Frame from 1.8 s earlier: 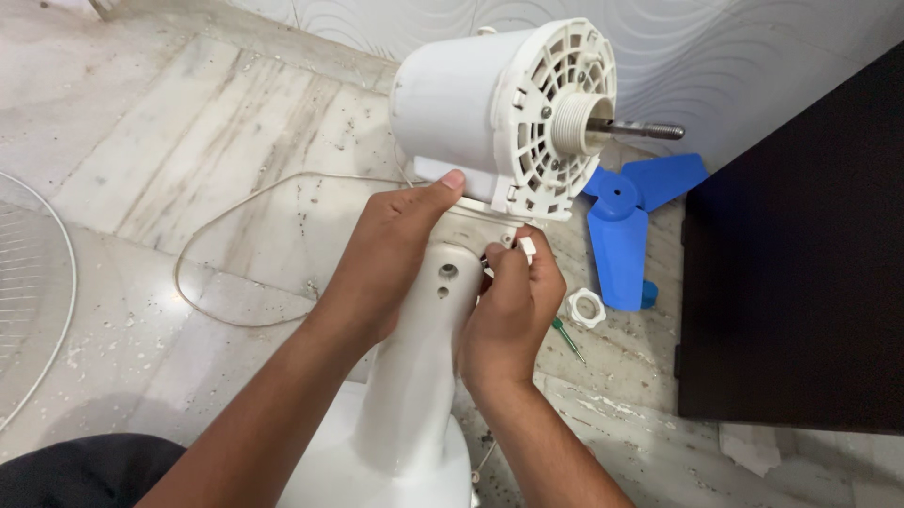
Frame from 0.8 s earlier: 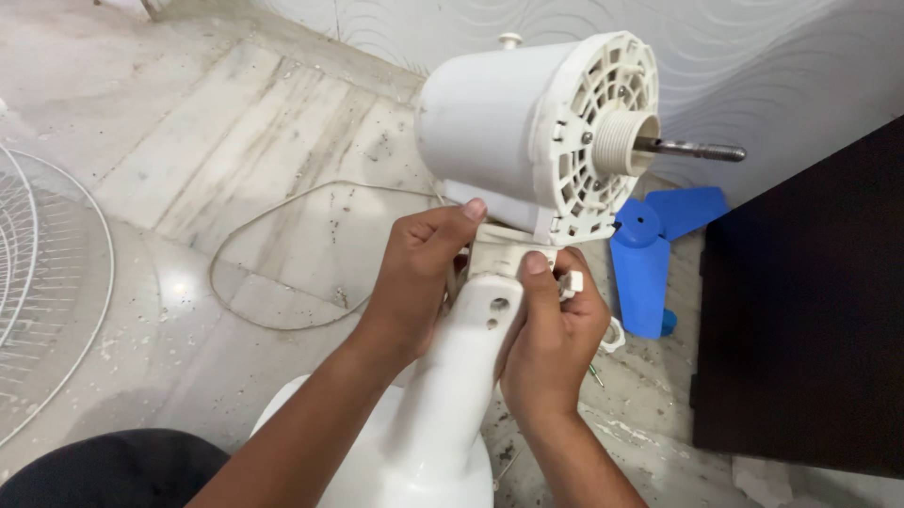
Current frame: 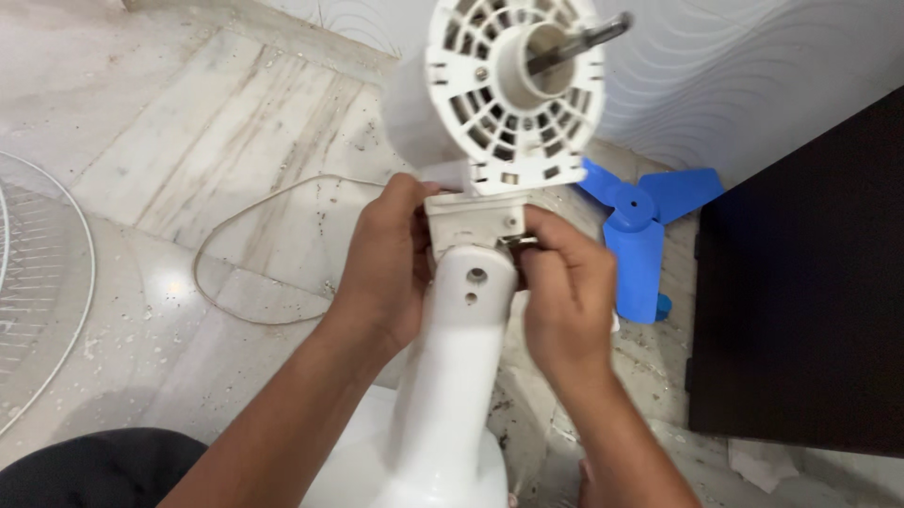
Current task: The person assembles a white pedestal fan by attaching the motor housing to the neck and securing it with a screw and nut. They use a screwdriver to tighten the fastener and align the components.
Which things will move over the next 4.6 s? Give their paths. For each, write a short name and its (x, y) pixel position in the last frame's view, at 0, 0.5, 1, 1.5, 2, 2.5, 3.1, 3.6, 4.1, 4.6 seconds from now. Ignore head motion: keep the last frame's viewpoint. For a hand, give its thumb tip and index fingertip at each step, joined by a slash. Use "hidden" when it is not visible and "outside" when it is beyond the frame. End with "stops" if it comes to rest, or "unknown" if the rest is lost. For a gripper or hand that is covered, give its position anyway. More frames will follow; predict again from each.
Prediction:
white pedestal fan body with motor housing: (473, 226) (479, 240) (484, 246) (544, 241) (604, 216) (558, 228) (576, 230) (588, 246) (591, 240) (580, 254)
small white plastic knob: (525, 243) (537, 289) hidden hidden hidden hidden hidden hidden hidden hidden
left hand: (429, 184)/(460, 202) (450, 191)/(479, 211) (453, 197)/(472, 225) (516, 201)/(529, 231) (576, 224)/(581, 210) (525, 209)/(537, 205) (531, 216)/(547, 211) (549, 269)/(576, 234) (543, 261)/(573, 235) (534, 275)/(562, 243)
right hand: (532, 253)/(495, 218) (525, 234)/(495, 257) (537, 242)/(505, 261) (621, 266)/(571, 205) (662, 271)/(605, 232) (620, 267)/(574, 229) (685, 274)/(622, 212) (678, 306)/(636, 261) (662, 305)/(625, 255) (614, 310)/(592, 270)

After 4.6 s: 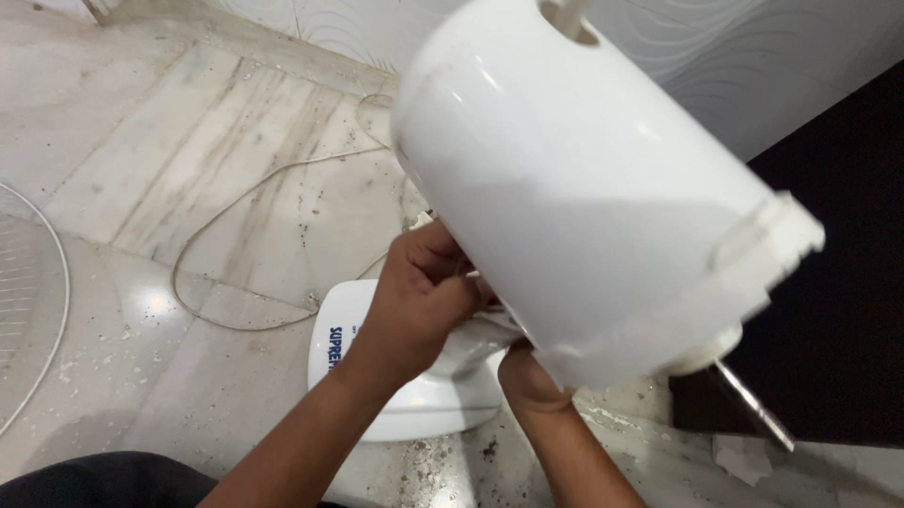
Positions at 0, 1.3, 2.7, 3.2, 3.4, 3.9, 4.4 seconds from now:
white pedestal fan body with motor housing: (530, 261) (471, 236) (491, 212) (508, 223) (508, 223) (512, 225) (492, 265)
left hand: (481, 282)/(508, 251) (475, 276)/(492, 255) (473, 243)/(498, 253) (478, 252)/(500, 256) (481, 255)/(501, 248) (480, 265)/(510, 262) (511, 310)/(513, 285)
right hand: (564, 314)/(546, 276) (568, 317)/(585, 252) (669, 239)/(654, 232) (527, 344)/(643, 202) (483, 352)/(702, 214) (552, 339)/(599, 220) (619, 364)/(589, 265)

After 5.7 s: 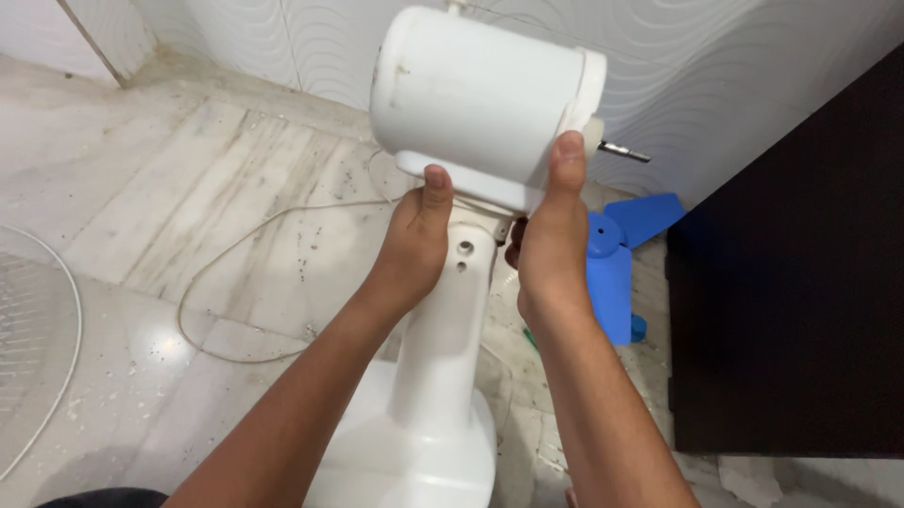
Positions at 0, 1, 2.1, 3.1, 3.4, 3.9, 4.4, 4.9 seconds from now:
left hand: (434, 167)/(471, 213) (435, 220)/(471, 228) (437, 226)/(454, 240) (481, 222)/(479, 219) (469, 214)/(478, 211) (468, 208)/(480, 217) (460, 204)/(473, 194) (456, 213)/(479, 198)
right hand: (573, 136)/(500, 182) (563, 157)/(502, 203) (553, 152)/(494, 179) (552, 156)/(500, 185) (556, 164)/(503, 203) (508, 223)/(497, 241) (498, 229)/(476, 240) (515, 222)/(488, 221)

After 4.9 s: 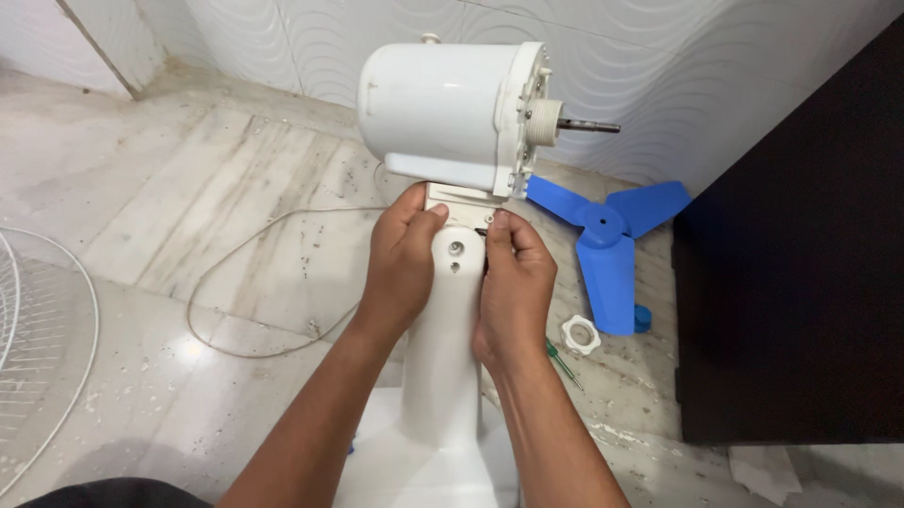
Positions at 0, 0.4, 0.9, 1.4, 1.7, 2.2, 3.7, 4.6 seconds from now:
white pedestal fan body with motor housing: (459, 219) (456, 219) (447, 265) (449, 273) (445, 272) (441, 268) (437, 275) (426, 271)
blue three-blade propeller: (603, 224) (603, 224) (603, 224) (603, 224) (603, 224) (603, 224) (603, 224) (620, 241)
left hand: (439, 208)/(464, 193) (427, 206)/(460, 200) (417, 265)/(459, 258) (418, 285)/(458, 253) (418, 293)/(444, 256) (409, 255)/(421, 275) (409, 252)/(435, 259) (398, 249)/(423, 246)
right hand: (502, 215)/(476, 216) (499, 221)/(475, 221) (501, 270)/(477, 272) (507, 278)/(483, 277) (505, 279)/(483, 283) (490, 268)/(467, 273) (515, 87)/(442, 115) (594, 293)/(587, 273)

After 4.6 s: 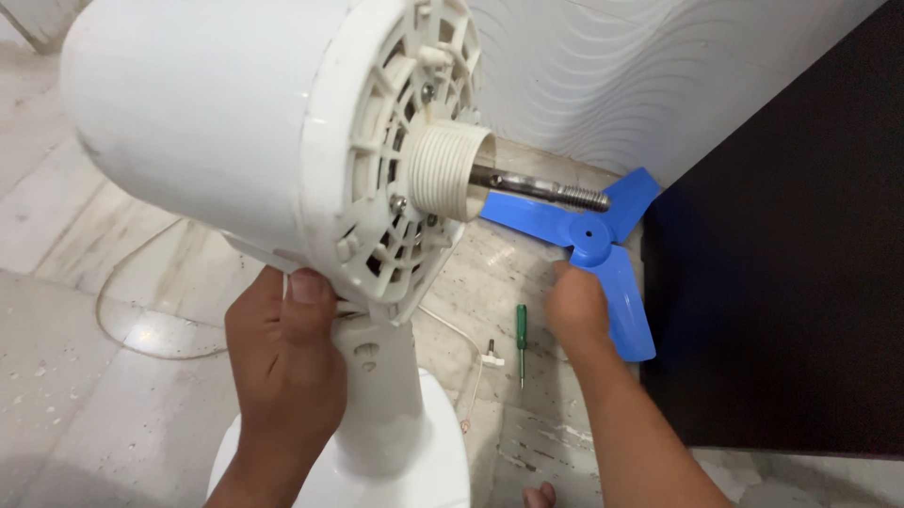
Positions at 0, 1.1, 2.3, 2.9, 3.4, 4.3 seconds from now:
white pedestal fan body with motor housing: (353, 289) (358, 280) (362, 234) (371, 219) (402, 190) (368, 195)
blue three-blade propeller: (589, 237) (523, 202) stops
metal bolt: hidden (570, 274) (428, 218) (428, 215) (452, 200) (421, 217)
left hand: (309, 266)/(353, 255) (308, 262)/(350, 258) (304, 184)/(373, 211) (325, 158)/(381, 206) (390, 128)/(402, 191) (340, 139)/(335, 194)
right hand: (560, 291)/(553, 270) (579, 284)/(573, 271) (426, 225)/(423, 203) (409, 217)/(421, 196) (440, 203)/(454, 185) (411, 222)/(417, 207)

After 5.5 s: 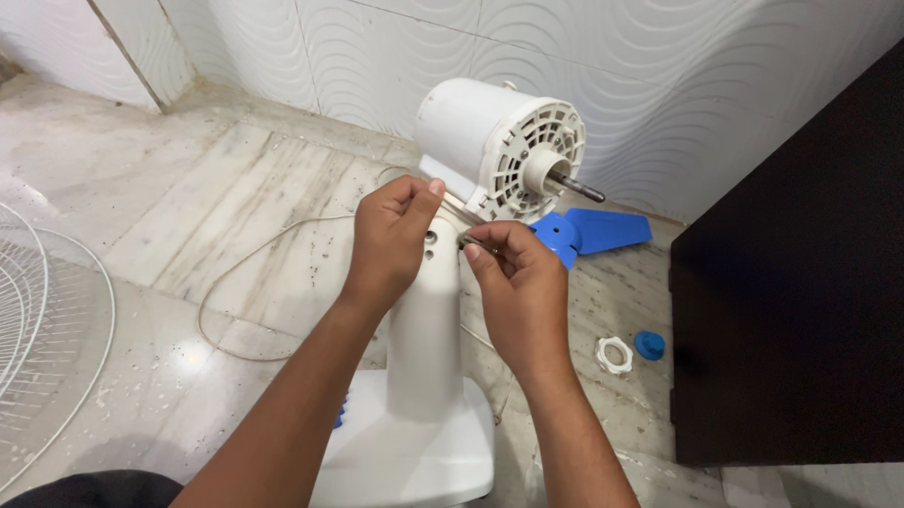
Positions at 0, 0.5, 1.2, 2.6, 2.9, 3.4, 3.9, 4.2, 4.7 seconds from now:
white pedestal fan body with motor housing: (444, 223) (431, 224) (454, 252) (459, 274) (456, 271) (463, 277) (424, 256) (421, 249) (417, 250)
metal bolt: (477, 243) (494, 246) hidden hidden hidden hidden (413, 290) (407, 282) (400, 278)
left hand: (438, 183)/(440, 214) (415, 190)/(426, 217) (452, 198)/(447, 245) (477, 212)/(458, 271) (462, 215)/(472, 263) (447, 219)/(451, 267) (413, 207)/(420, 252) (405, 204)/(403, 253) (402, 204)/(403, 248)
right hand: (470, 245)/(468, 234) (488, 254)/(483, 243) (571, 170)/(541, 146) (591, 178)/(563, 155) (587, 199)/(568, 175) (578, 198)/(560, 178) (418, 298)/(421, 292) (413, 299)/(413, 283) (395, 290)/(406, 283)

